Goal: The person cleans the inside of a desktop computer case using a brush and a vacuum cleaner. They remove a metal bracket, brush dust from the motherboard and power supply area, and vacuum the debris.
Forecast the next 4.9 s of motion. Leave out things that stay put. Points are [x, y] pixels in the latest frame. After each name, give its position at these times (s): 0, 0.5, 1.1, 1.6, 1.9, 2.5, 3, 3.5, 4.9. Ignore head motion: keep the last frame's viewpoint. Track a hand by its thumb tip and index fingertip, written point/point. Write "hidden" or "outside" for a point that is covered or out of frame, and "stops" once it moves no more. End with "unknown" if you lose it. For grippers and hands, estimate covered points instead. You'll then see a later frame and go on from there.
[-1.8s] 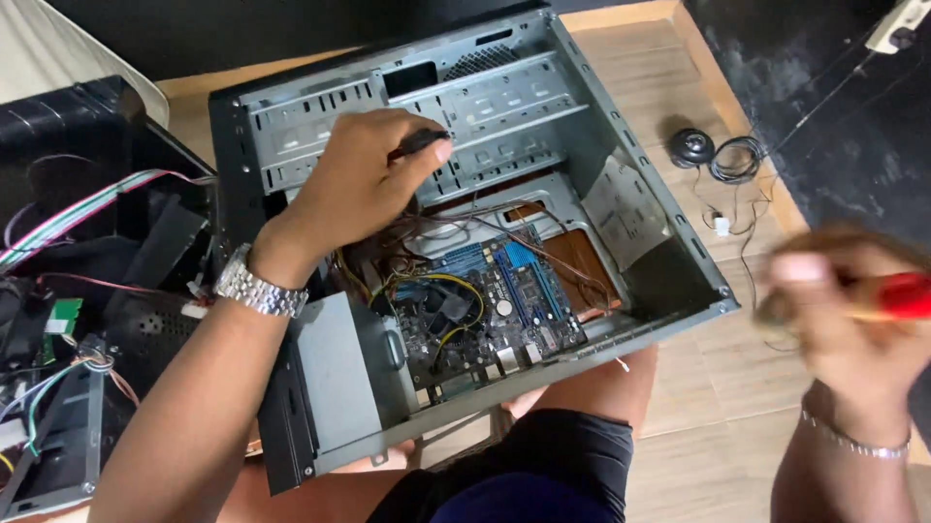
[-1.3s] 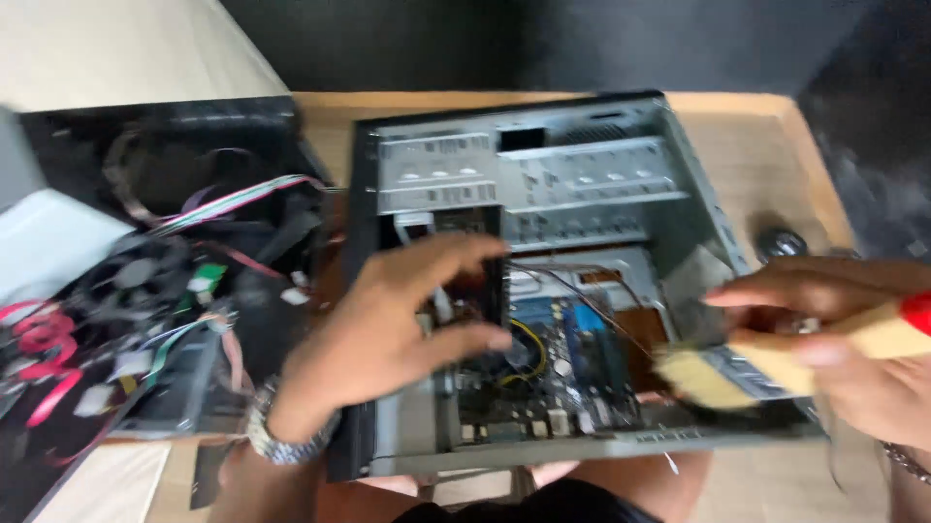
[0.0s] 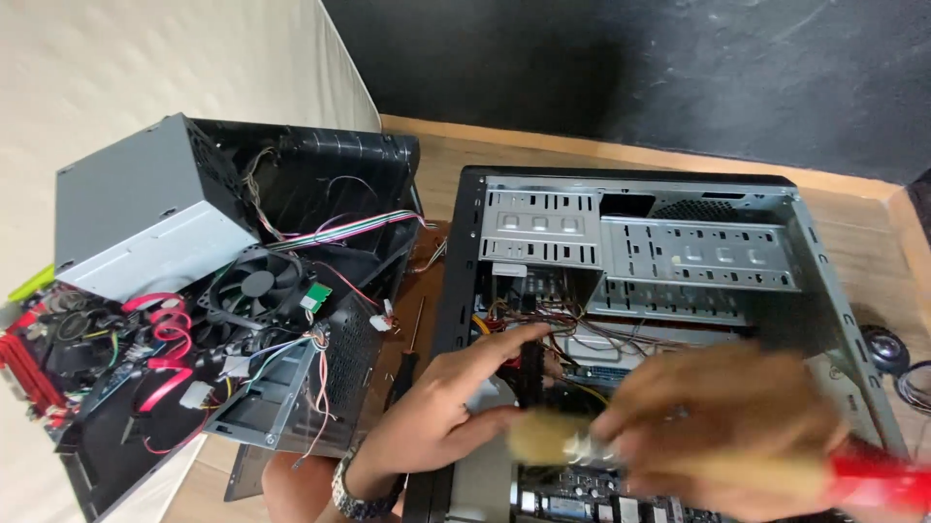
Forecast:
paintbrush with red-tipped wooden handle: [713, 462] [625, 452] [719, 501] [714, 472] [699, 386] [746, 483] [555, 481] [533, 372] outside
black 24-pin power connector: [531, 372] [494, 355] [576, 356] [584, 339] [568, 329] [524, 328] [376, 308] [382, 376] [425, 320]
left hand: [529, 416]/[541, 329] [476, 366]/[534, 324] [572, 410]/[584, 316] [581, 383]/[587, 296] [578, 383]/[585, 295] [556, 326]/[569, 295] [402, 272]/[445, 251] [377, 283]/[424, 359] [346, 278]/[444, 255]
right hand: [636, 427]/[630, 425] [599, 404]/[599, 391] [670, 440]/[662, 428] [673, 401]/[661, 368] [658, 357]/[653, 325] [654, 386]/[670, 360] [518, 382]/[508, 370] [525, 340]/[512, 323] [503, 427]/[508, 412]

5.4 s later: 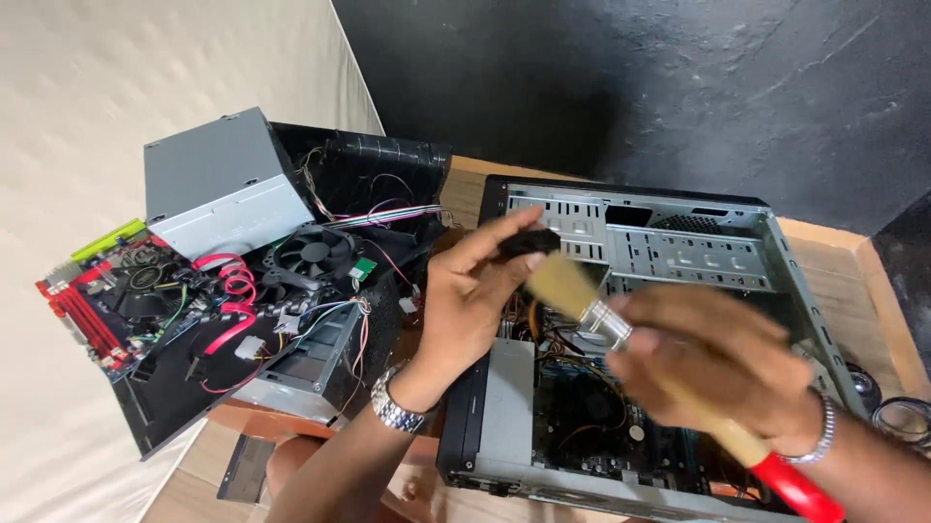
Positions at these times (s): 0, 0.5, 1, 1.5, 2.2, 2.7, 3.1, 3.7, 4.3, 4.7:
paintbrush with red-tipped wooden handle: [676, 389] [651, 334] [703, 283] [702, 241] [686, 242] stops
black 24-pin power connector: [528, 244] [517, 252] [532, 271] [540, 289] [552, 226] [570, 253] [560, 275] [549, 280] [539, 274] hidden
bundle of red, yellow and black power cables: [553, 331] [553, 331] [553, 331] [553, 331] [553, 331] [539, 341] [552, 333] [555, 313] [548, 312] [578, 315]
left hand: [536, 262]/[536, 208] [519, 270]/[497, 197] [520, 292]/[514, 235] [520, 287]/[546, 275] [546, 240]/[558, 202] [560, 260]/[575, 231] [548, 272]/[564, 250] [541, 277]/[554, 257] [534, 280]/[547, 255] [579, 321]/[593, 343]
right hand: [618, 335]/[631, 312] [589, 310]/[594, 293] [648, 279]/[644, 257] [707, 247]/[697, 245] [604, 312]/[599, 310] [556, 359]/[526, 334] [571, 326]/[573, 335] [587, 312]/[577, 324] [566, 329]/[558, 307] [581, 336]/[581, 341]

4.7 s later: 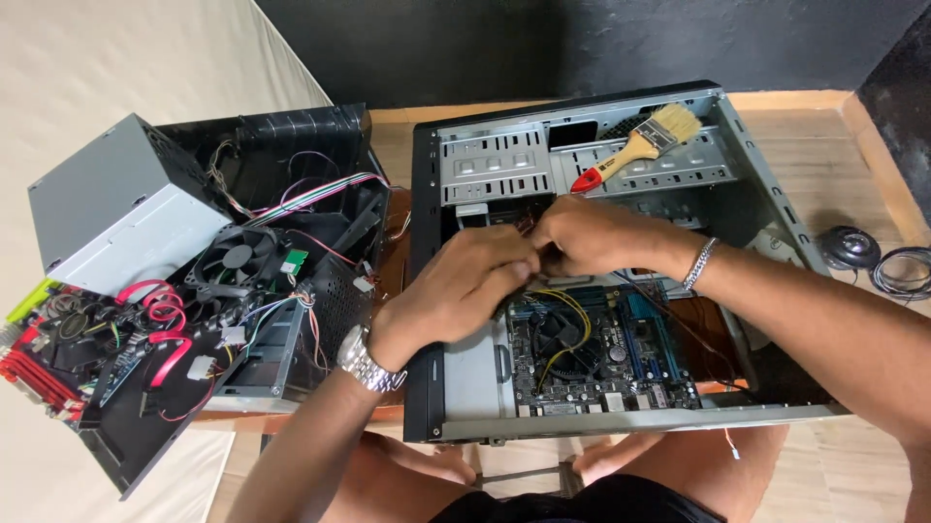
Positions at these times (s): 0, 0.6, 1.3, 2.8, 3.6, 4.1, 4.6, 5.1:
bundle of red, yellow and black power cables: [535, 254] [526, 241] [598, 352] [544, 356] [549, 353] stops
left hand: [513, 266]/[536, 285] [545, 292]/[504, 316] [378, 98]/[426, 173] [586, 257]/[578, 267] [590, 274]/[589, 283] [587, 277]/[591, 287] [584, 280]/[590, 293] [593, 276]/[592, 283]
right hand: [541, 275]/[543, 280] [552, 267]/[545, 262] [658, 402]/[641, 398] [577, 403]/[578, 403] [591, 394]/[563, 405] [595, 392]/[567, 401] [595, 395]/[584, 412] [591, 398]/[599, 425]

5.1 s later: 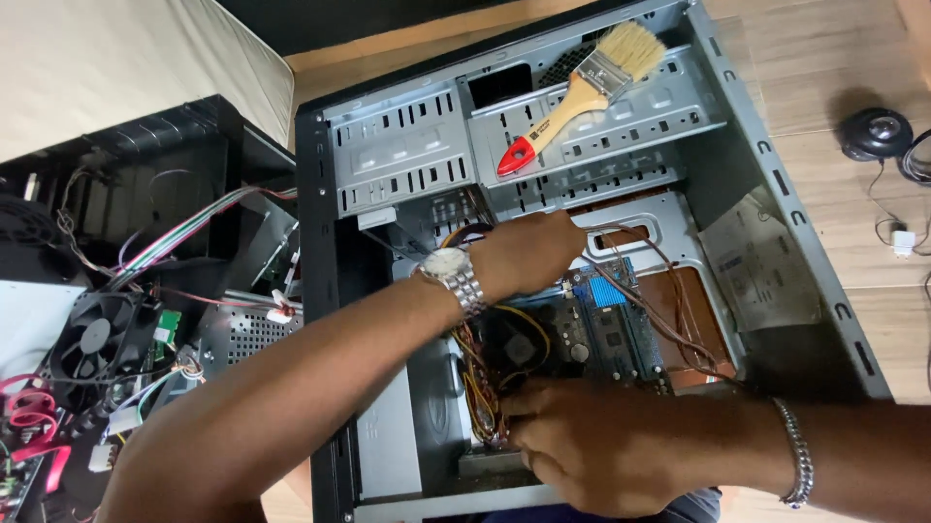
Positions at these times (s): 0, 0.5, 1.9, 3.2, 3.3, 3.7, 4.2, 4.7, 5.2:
bundle of red, yellow and black power cables: [482, 395] [481, 395] [481, 395] [478, 372] [461, 356] [474, 331] [401, 363] [309, 391] [313, 380]
left hand: [549, 254]/[544, 267] [536, 261]/[536, 269] [553, 249]/[549, 258] [432, 349]/[460, 325] [423, 335]/[453, 310] [456, 363]/[463, 319] [372, 292]/[390, 326] [306, 308]/[325, 342] [308, 328]/[324, 350]
right hand: [521, 458]/[537, 479] [519, 453]/[552, 474] [520, 458]/[555, 478] [478, 388]/[467, 329] [475, 414]/[467, 354] [482, 335]/[475, 338] [465, 342]/[417, 326] [567, 327]/[569, 345] [551, 310]/[554, 336]

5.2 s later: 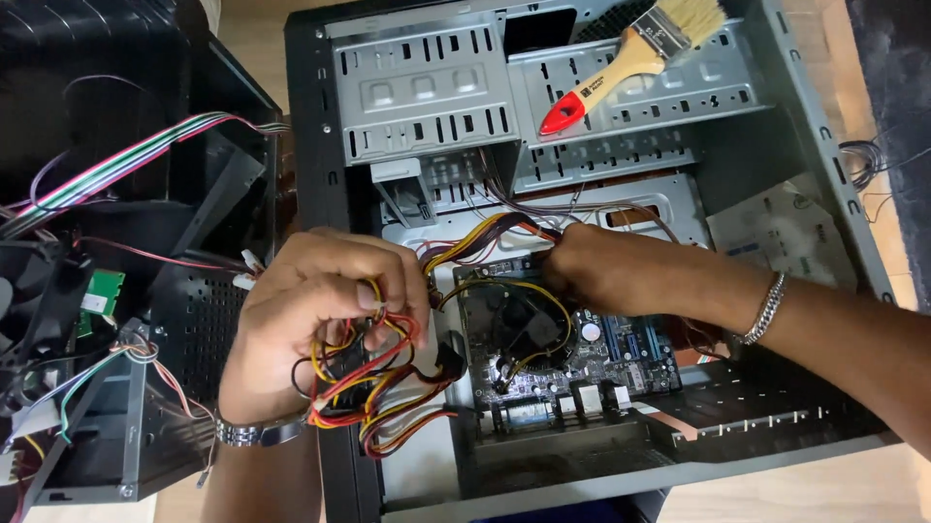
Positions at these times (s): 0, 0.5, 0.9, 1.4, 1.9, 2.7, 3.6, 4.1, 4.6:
bundle of red, yellow and black power cables: [371, 370] [385, 363] [391, 361] [391, 369] [392, 353] [454, 245] [466, 314] [471, 257] [558, 193]
left hand: [371, 303]/[373, 331] [376, 301]/[405, 331] [381, 299]/[405, 331] [379, 295]/[408, 327] [378, 284]/[415, 313] [376, 231]/[404, 264] [439, 295]/[450, 272] [434, 303]/[446, 264] [454, 285]/[463, 250]
right hand: [574, 289]/[577, 316] [612, 317]/[574, 321] [589, 324]/[576, 339] [534, 327]/[497, 328] [495, 350]/[524, 359] [551, 212]/[501, 196] [526, 369]/[434, 216] [514, 302]/[469, 183] [625, 119]/[622, 90]

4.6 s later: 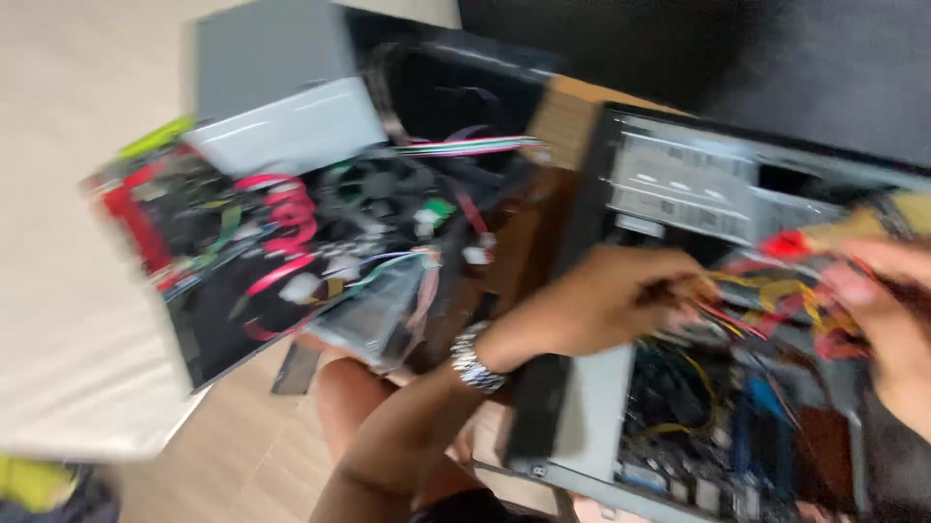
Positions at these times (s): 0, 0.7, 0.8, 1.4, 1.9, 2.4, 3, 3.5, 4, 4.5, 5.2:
bundle of red, yellow and black power cables: [771, 302] [831, 303] [828, 306] [763, 289] [805, 302] [747, 320] [728, 316] [708, 317] [716, 322] [714, 320] [744, 284]
left hand: [690, 322]/[714, 300] [709, 303]/[706, 318] [712, 301]/[703, 320] [718, 281]/[691, 309] [747, 327]/[717, 306] [698, 313]/[662, 336] [740, 350]/[689, 318] [686, 322]/[711, 295] [690, 314]/[677, 339] [742, 343]/[710, 339] [740, 271]/[724, 283]
right hand: [837, 275]/[837, 253] [918, 272]/[892, 249] [915, 271]/[891, 251] [791, 294]/[795, 271] [836, 288]/[822, 284] [786, 342]/[752, 326] [729, 338]/[702, 306] [702, 335]/[694, 304] [721, 342]/[720, 324] [718, 322]/[715, 301] [782, 313]/[756, 306]

